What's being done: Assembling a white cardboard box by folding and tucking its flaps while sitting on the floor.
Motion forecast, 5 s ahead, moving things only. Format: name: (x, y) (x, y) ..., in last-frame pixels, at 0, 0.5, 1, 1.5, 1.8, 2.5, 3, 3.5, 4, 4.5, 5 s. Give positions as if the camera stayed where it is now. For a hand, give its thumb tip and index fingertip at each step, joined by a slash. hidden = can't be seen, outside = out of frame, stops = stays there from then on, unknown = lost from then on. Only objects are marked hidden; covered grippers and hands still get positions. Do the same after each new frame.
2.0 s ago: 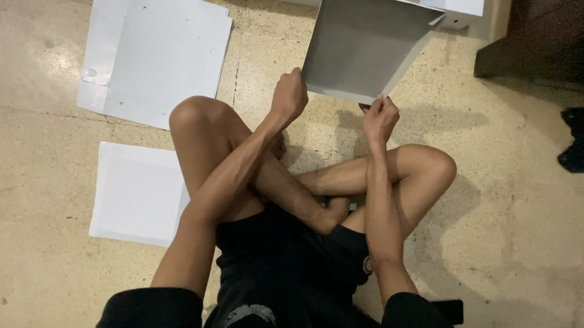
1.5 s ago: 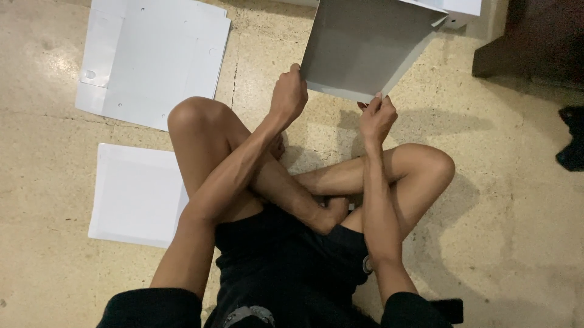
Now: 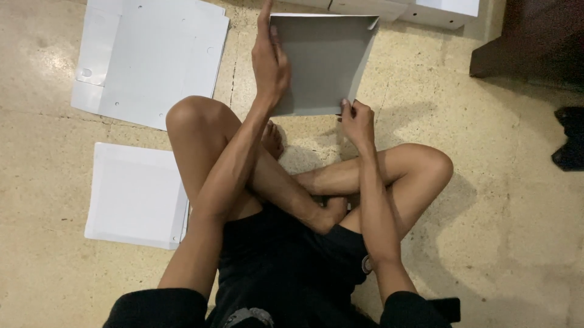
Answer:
white cardboard box lid with grey inside: (319, 66) (329, 101) (329, 104) (328, 101) (328, 101) (330, 109) (327, 111) (326, 106) (295, 116) (292, 119) (287, 110)
left hand: (274, 29)/(269, 1) (302, 49)/(309, 33) (304, 50)/(309, 44) (302, 54)/(302, 47) (302, 54)/(303, 37) (308, 58)/(314, 58) (305, 61)/(311, 60) (308, 59)/(307, 41) (345, 97)/(344, 94) (342, 90)/(341, 91) (336, 92)/(343, 91)
right hand: (344, 104)/(343, 115) (372, 91)/(397, 74) (381, 91)/(378, 81) (379, 91)/(378, 76) (379, 92)/(380, 76) (380, 100)/(381, 87) (376, 100)/(375, 88) (375, 94)/(373, 80) (348, 93)/(341, 79) (344, 96)/(337, 77) (339, 92)/(336, 81)

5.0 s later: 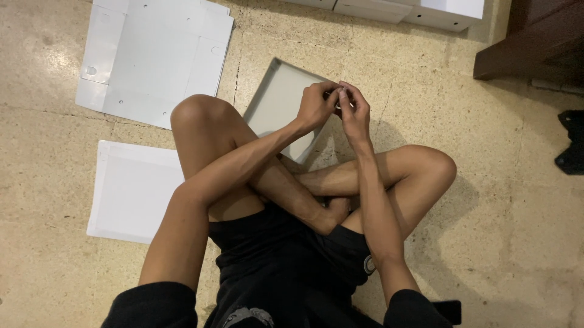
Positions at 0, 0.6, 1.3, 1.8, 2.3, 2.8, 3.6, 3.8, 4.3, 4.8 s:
white cardboard box lid with grey inside: (290, 109) (298, 79) (299, 78) (296, 79) stops
right hand: (342, 92)/(339, 82) (349, 92)/(353, 91) (352, 93)/(348, 93) stops

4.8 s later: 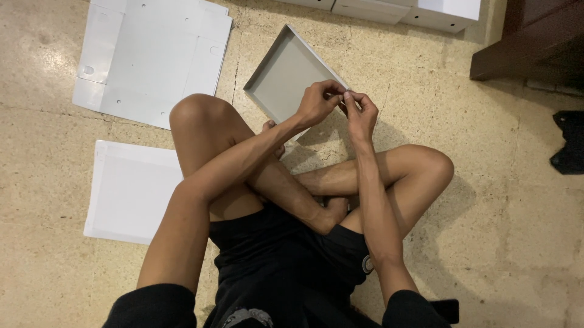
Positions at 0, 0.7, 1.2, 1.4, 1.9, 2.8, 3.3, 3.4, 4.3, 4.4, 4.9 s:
white cardboard box lid with grey inside: (293, 80) (294, 90) (298, 90) (301, 89) (316, 97) (377, 51) (381, 41) (377, 35) (369, 30) stops
left hand: (342, 99)/(346, 94) (340, 98)/(339, 98) (342, 100)/(343, 100) (346, 106)/(347, 106) (350, 128)/(351, 126) (327, 69)/(318, 58) (316, 69)/(318, 74) (310, 55)/(310, 53) (301, 55)/(304, 43) (298, 52)/(304, 39) (301, 51)/(296, 28)
right hand: (347, 95)/(345, 95) (346, 93)/(348, 92) (354, 90)/(346, 95) (362, 88)/(349, 90) (384, 93)/(386, 95) (409, 92)/(406, 80) (405, 89)/(417, 71) (396, 88)/(413, 72) (383, 85)/(384, 69) (382, 84)/(381, 70) (378, 85)/(382, 70)

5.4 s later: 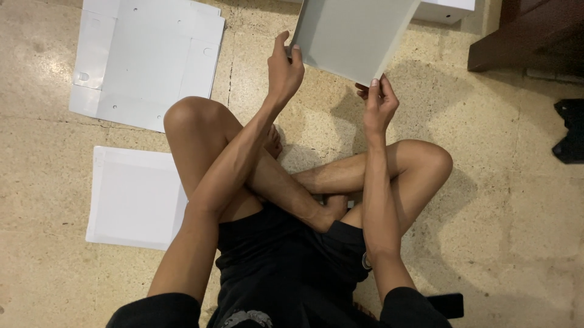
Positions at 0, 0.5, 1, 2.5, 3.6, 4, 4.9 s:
white cardboard box lid with grey inside: (354, 29) (298, 70) (295, 77) (295, 74) (294, 75) (295, 73) (299, 85)
left hand: (296, 48)/(288, 33) (338, 107)/(334, 105) (333, 110)/(330, 107) (325, 105)/(329, 105) (324, 105)/(327, 104) (329, 105)/(328, 100) (320, 98)/(318, 98)
right hand: (373, 82)/(373, 69) (337, 105)/(328, 105) (339, 100)/(331, 112) (334, 105)/(333, 109) (334, 104)/(333, 110) (327, 104)/(330, 106) (331, 120)/(332, 131)

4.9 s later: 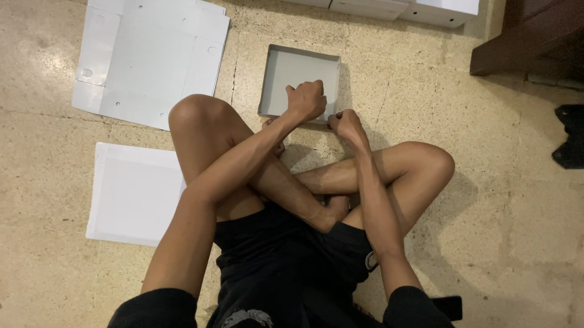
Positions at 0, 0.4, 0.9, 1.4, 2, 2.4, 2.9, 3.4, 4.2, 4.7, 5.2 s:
white cardboard box lid with grey inside: (299, 85) (305, 88) (359, 42) (366, 37) (378, 37) (380, 34) (384, 33) (388, 35) stops
left hand: (320, 98)/(318, 98) (322, 97)/(319, 95) (304, 70)/(301, 72) (298, 61)/(299, 58) (302, 64)/(304, 62) (307, 64)/(307, 56) (308, 68)/(307, 60) (306, 64)/(311, 59) (304, 65)/(307, 59) (304, 61)/(309, 59) (311, 57)/(316, 43)
right hand: (331, 119)/(332, 131) (341, 121)/(343, 129) (370, 97)/(365, 110) (365, 93)/(358, 106) (378, 88)/(366, 99) (380, 87)/(370, 95) (389, 88)/(383, 82) (392, 87)/(386, 82) (390, 88)/(388, 78) (390, 87)/(385, 79) (385, 86)/(373, 85)

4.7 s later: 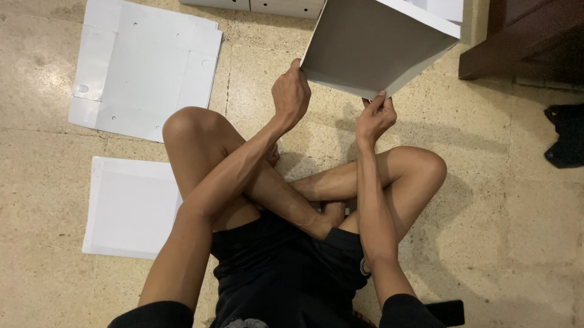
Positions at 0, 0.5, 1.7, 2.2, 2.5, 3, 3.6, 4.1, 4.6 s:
white cardboard box lid with grey inside: (377, 46) (378, 47) (329, 82) (333, 77) (351, 78) (379, 111) (417, 103) (432, 113) (434, 113)
left hand: (298, 72)/(303, 70) (304, 68)/(309, 55) (288, 47)/(295, 56) (286, 46)/(290, 47) (302, 70)/(306, 69) (334, 118)/(326, 118) (325, 110)/(321, 111) (339, 17)/(359, 2) (372, 4)/(357, 29)
right hand: (383, 94)/(378, 87) (378, 94)/(367, 93) (373, 91)/(368, 80) (376, 92)/(366, 85) (397, 94)/(378, 82) (380, 97)/(359, 85) (405, 99)/(380, 79) (436, 120)/(398, 87) (437, 119)/(397, 84)

